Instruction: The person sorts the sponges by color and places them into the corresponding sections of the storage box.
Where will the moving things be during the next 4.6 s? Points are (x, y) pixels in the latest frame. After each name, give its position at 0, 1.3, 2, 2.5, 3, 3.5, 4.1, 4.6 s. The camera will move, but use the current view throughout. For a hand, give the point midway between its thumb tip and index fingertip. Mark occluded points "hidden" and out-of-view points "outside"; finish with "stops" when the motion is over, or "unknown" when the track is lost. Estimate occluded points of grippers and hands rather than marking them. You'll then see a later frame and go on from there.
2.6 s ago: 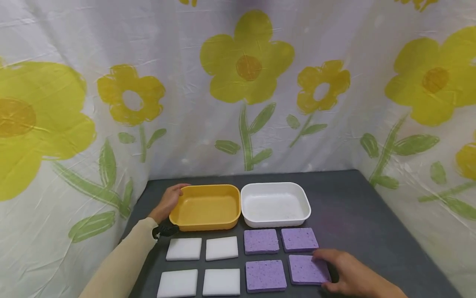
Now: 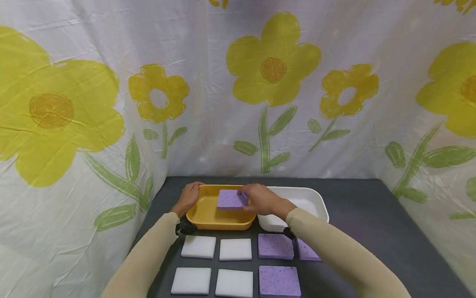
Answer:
purple sponge: (232, 199) (208, 207) stops
right hand: (236, 200) (211, 209) (218, 203) (235, 200) (249, 208) (265, 219) (284, 251) (287, 276)

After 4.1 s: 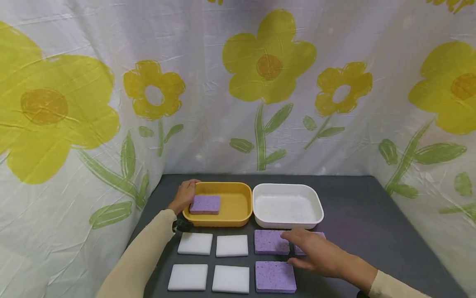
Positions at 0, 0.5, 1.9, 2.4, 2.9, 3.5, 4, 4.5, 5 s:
purple sponge: (275, 276) (275, 276) (276, 256) (264, 230) (249, 215) (229, 199) (219, 199) (209, 200) (205, 200)
right hand: (279, 247) (283, 271) (283, 256) (271, 230) (255, 214) (235, 200) (223, 198) (214, 200) (209, 201)

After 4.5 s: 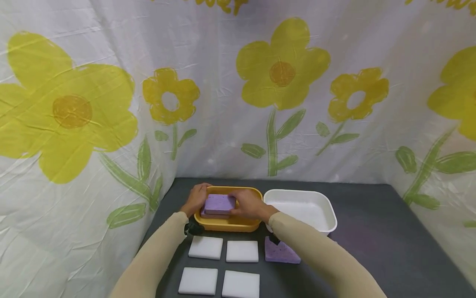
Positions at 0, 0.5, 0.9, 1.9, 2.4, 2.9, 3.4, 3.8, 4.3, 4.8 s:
right hand: (225, 204) (220, 204) (220, 204) (251, 200) (273, 208) (296, 221) (322, 240) (333, 254) (331, 258) (329, 254)

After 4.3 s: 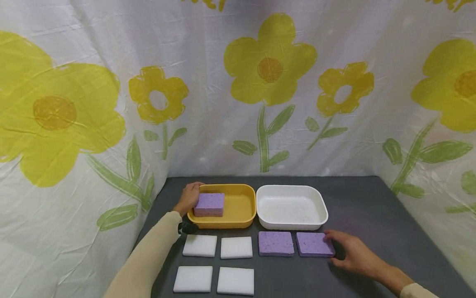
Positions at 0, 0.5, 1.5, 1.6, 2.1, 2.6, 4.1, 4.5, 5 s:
purple sponge: (315, 244) (316, 244) (317, 228) (315, 220) (291, 197) (262, 194) (236, 203) stops
right hand: (322, 250) (320, 246) (325, 228) (322, 221) (297, 199) (268, 195) (239, 205) (239, 207) (239, 210)

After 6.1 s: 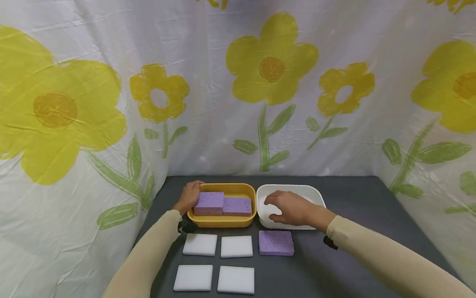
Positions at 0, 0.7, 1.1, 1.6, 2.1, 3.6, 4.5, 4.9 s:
purple sponge: (276, 243) (276, 243) (276, 243) (276, 243) (276, 242) (276, 243) (269, 218) (261, 208)
right hand: (263, 210) (282, 234) (286, 244) (285, 246) (284, 246) (284, 247) (276, 221) (268, 211)

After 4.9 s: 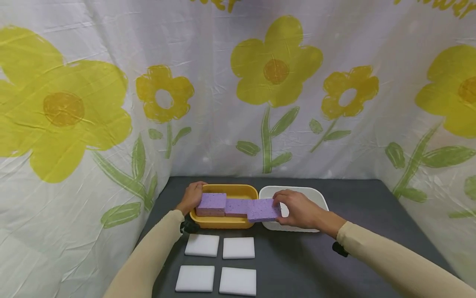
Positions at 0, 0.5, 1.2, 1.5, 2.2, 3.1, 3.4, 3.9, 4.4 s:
purple sponge: (264, 209) (253, 200) (240, 202) stops
left hand: (200, 184) (200, 184) (200, 184) (200, 184) (200, 184) (183, 180) (189, 181) (213, 213) (237, 253)
right hand: (271, 213) (258, 203) (245, 203) (244, 206) (255, 198) (299, 186) (303, 187) (302, 190) (305, 192)

